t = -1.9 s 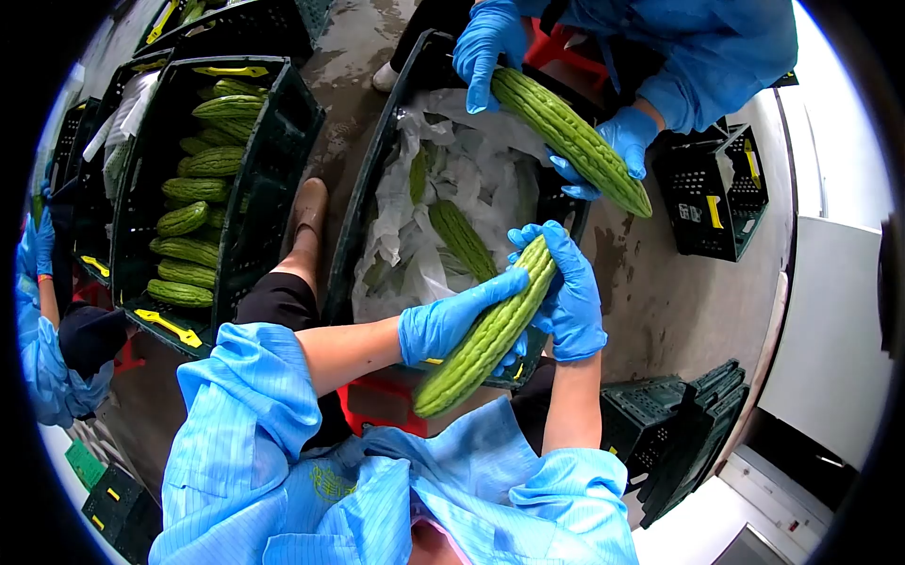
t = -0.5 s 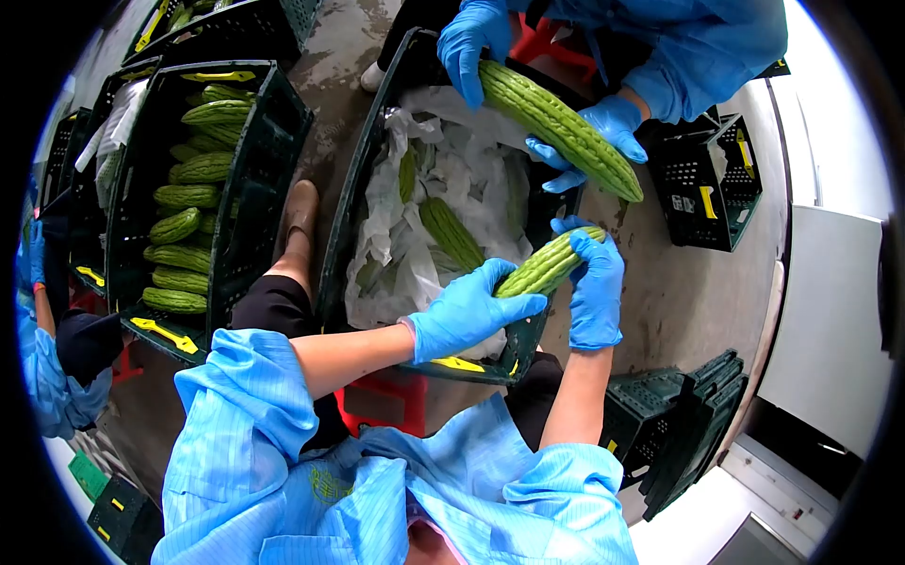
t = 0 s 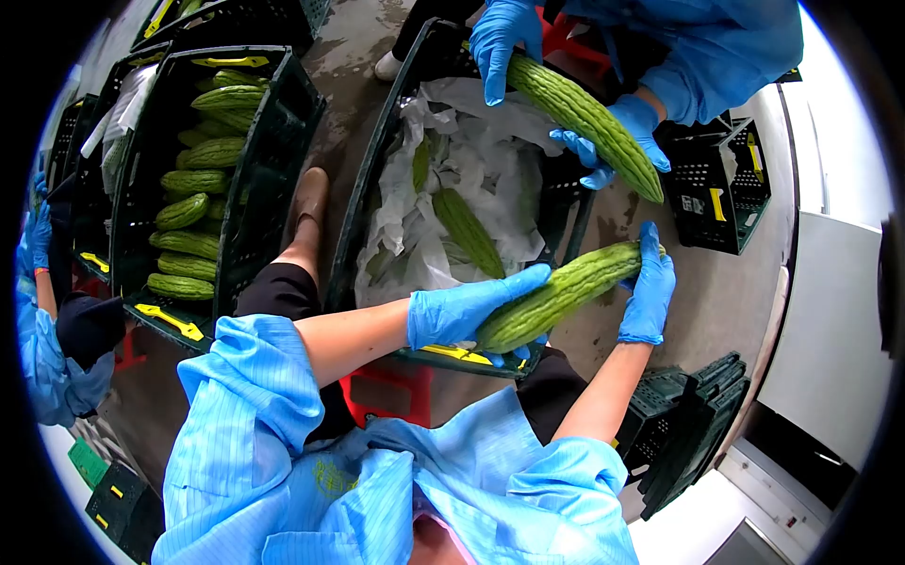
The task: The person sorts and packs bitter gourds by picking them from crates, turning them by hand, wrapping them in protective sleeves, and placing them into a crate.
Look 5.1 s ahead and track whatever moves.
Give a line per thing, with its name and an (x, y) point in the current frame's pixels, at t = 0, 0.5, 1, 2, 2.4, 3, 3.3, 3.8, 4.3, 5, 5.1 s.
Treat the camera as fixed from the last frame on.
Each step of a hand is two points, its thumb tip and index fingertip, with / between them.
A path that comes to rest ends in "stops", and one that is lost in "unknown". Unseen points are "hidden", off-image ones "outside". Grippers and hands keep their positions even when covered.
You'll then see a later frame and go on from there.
long ridged green bitter gourd: (557, 294) (555, 286) (550, 301) (543, 297) (532, 299) (531, 307) (532, 304) (520, 312) (526, 301) (514, 309) (512, 309)
left hand: (541, 268)/(548, 326) (523, 263)/(559, 319) (548, 331)/(537, 322) (552, 309)/(547, 328) (543, 303)/(545, 306) (537, 334)/(544, 316) (543, 327)/(545, 313) (530, 303)/(530, 308) (527, 298)/(535, 304) (515, 255)/(546, 303) (513, 257)/(547, 313)
right hand: (647, 228)/(640, 241) (674, 232)/(655, 210) (627, 226)/(620, 225) (619, 203)/(574, 214) (618, 207)/(573, 212) (585, 208)/(563, 213) (587, 205)/(567, 209) (579, 217)/(567, 213) (581, 205)/(563, 217) (568, 197)/(532, 200) (572, 195)/(529, 200)

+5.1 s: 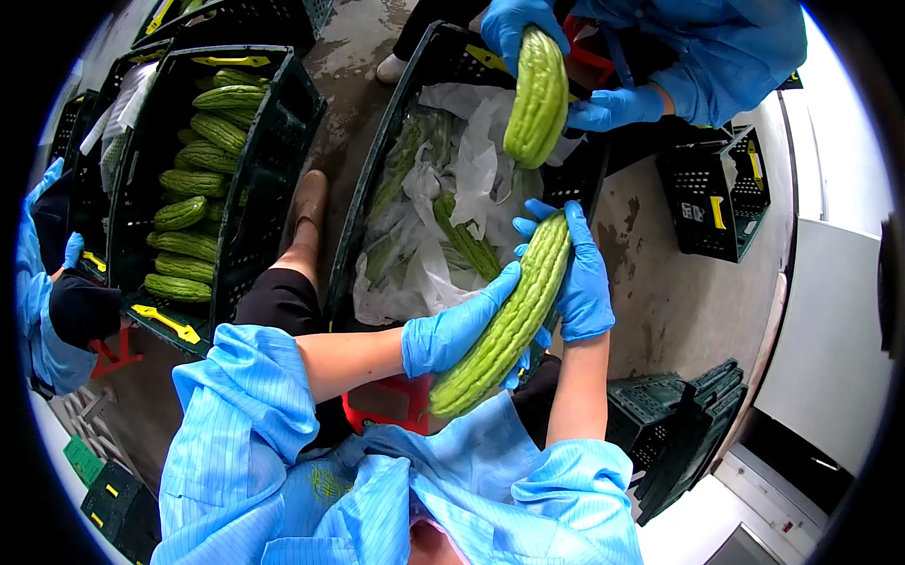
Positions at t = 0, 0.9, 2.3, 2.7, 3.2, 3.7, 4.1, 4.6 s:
long ridged green bitter gourd: (512, 318) (529, 296) (164, 272) (184, 245) stops
left hand: (516, 267)/(549, 324) (537, 278)/(554, 312) (155, 246)/(158, 260) (154, 172)/(164, 177) (499, 315)/(515, 270) (463, 343)/(457, 334) (501, 367)/(503, 332) (517, 309)/(517, 301)
right hand: (576, 205)/(532, 209) (609, 220)/(581, 209) (494, 230)/(503, 232) (527, 242)/(535, 246) (582, 282)/(585, 290) (609, 311)/(606, 318) (617, 315)/(611, 320) (620, 313)/(614, 315)

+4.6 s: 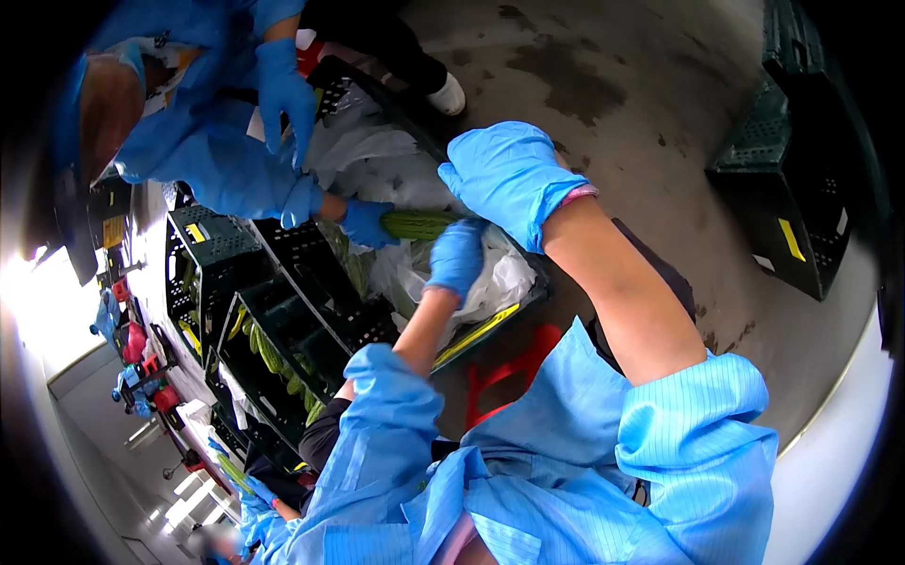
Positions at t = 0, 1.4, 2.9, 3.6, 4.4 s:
bumpy green bitter gourd: hidden hidden (339, 325) (364, 333) (335, 275)
white plastic wrapper: hidden hidden (337, 316) (363, 325) (338, 268)
left hand: (481, 237)/(480, 229) (458, 255)/(471, 225) (363, 361)/(369, 321) (380, 345)/(391, 316) (341, 311)/(302, 286)
right hand: (447, 172)/(469, 168) (445, 163)/(448, 162) (298, 220)/(294, 201) (326, 272)/(330, 259) (368, 231)/(367, 220)

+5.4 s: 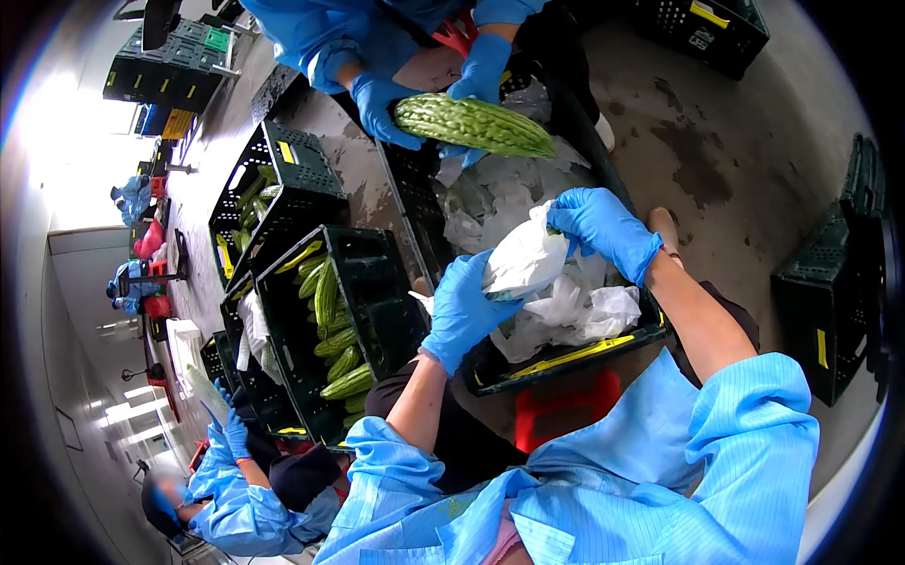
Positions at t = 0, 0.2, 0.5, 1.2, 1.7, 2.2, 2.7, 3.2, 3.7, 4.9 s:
bumpy green bitter gourd: (522, 260) (518, 254) (518, 256) (555, 246) (568, 226) (551, 207) (538, 196) (562, 181) (529, 187) (510, 209)
white plastic wrapper: (525, 257) (520, 251) (524, 256) (577, 254) (595, 240) (574, 215) (545, 200) (532, 202) (498, 207) (468, 233)
left hand: (518, 301)/(495, 257) (518, 296)/(489, 254) (520, 297)/(493, 253) (524, 285)/(561, 287) (543, 285)/(554, 284) (530, 281)/(524, 249) (514, 264)/(474, 211) (510, 254)/(466, 207) (476, 246)/(442, 201) (470, 267)/(448, 226)
right hand: (548, 214)/(550, 228) (539, 208)/(544, 215) (539, 218)/(542, 222) (609, 145)/(608, 153) (633, 133)/(639, 132) (623, 120)/(601, 130) (591, 157)/(574, 126) (592, 121)/(579, 102) (576, 173)/(568, 125) (541, 165)/(529, 136)

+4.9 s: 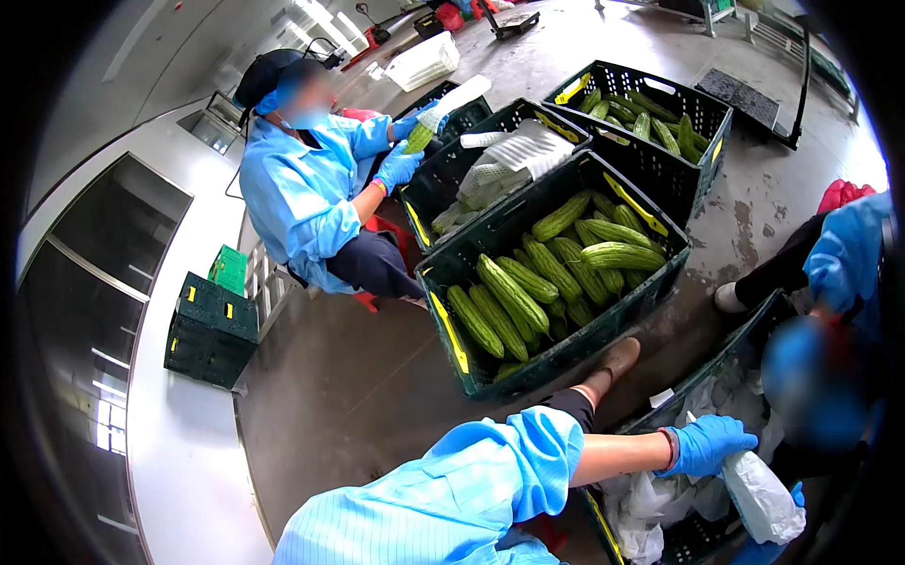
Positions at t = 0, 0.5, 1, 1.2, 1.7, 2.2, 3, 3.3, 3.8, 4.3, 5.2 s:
bumpy green bitter gourd: (756, 492) (752, 498) hidden hidden hidden (662, 443) (662, 443) (662, 443) hidden hidden hidden
white plastic wrapper: (761, 496) (756, 502) (676, 420) (701, 471) (735, 481) (764, 450) (646, 530) (647, 529) (634, 521) (653, 536) (638, 528)
left hand: (715, 469)/(749, 446) (716, 465)/(751, 447) (690, 462)/(690, 459) (704, 459)/(710, 468) (758, 460)/(775, 456) (749, 495)/(761, 474) (754, 384)/(757, 362) (743, 361)/(748, 348) (753, 369)/(755, 364) (750, 373)/(752, 381) (736, 310)/(749, 313)
right hand: (783, 511)/(800, 494) (787, 532)/(799, 518) (776, 508)/(766, 493) (775, 511)/(763, 496) (719, 488)/(750, 460) (732, 484)/(739, 474) (627, 538)/(627, 532) (635, 536)/(642, 529) (626, 464)/(635, 438) (632, 535)/(633, 538) (663, 436)/(678, 428)

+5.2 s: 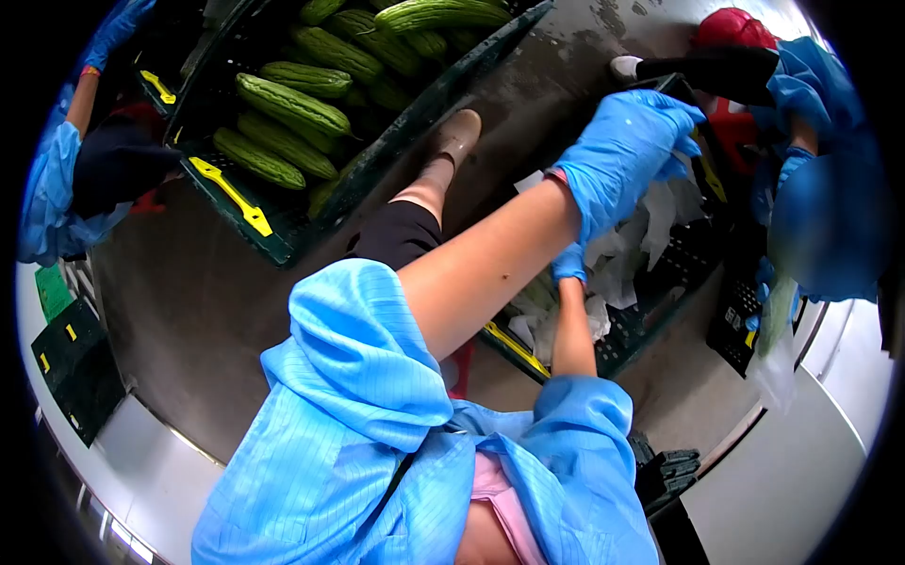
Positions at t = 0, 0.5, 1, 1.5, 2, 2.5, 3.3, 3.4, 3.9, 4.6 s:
bumpy green bitter gourd: hidden (595, 276) (668, 336) (668, 337) (658, 316) (649, 315) (653, 310) (650, 309) (653, 303) (657, 305)
left hand: (691, 114)/(702, 119) (686, 108)/(697, 116) (679, 210)/(667, 202) (682, 242)/(700, 284) (663, 222)/(676, 258) (670, 222)/(685, 250) (684, 238)/(685, 236) (683, 235)/(684, 233) (686, 232)/(688, 234) (680, 213)/(687, 237)
right hand: (539, 223)/(553, 210) (607, 265)/(584, 262) (690, 359)/(640, 316) (678, 358)/(628, 335) (674, 336)/(622, 326) (665, 333)/(611, 319) (654, 331)/(621, 311) (647, 329)/(622, 309) (636, 325)/(631, 308) (647, 326)/(637, 308)

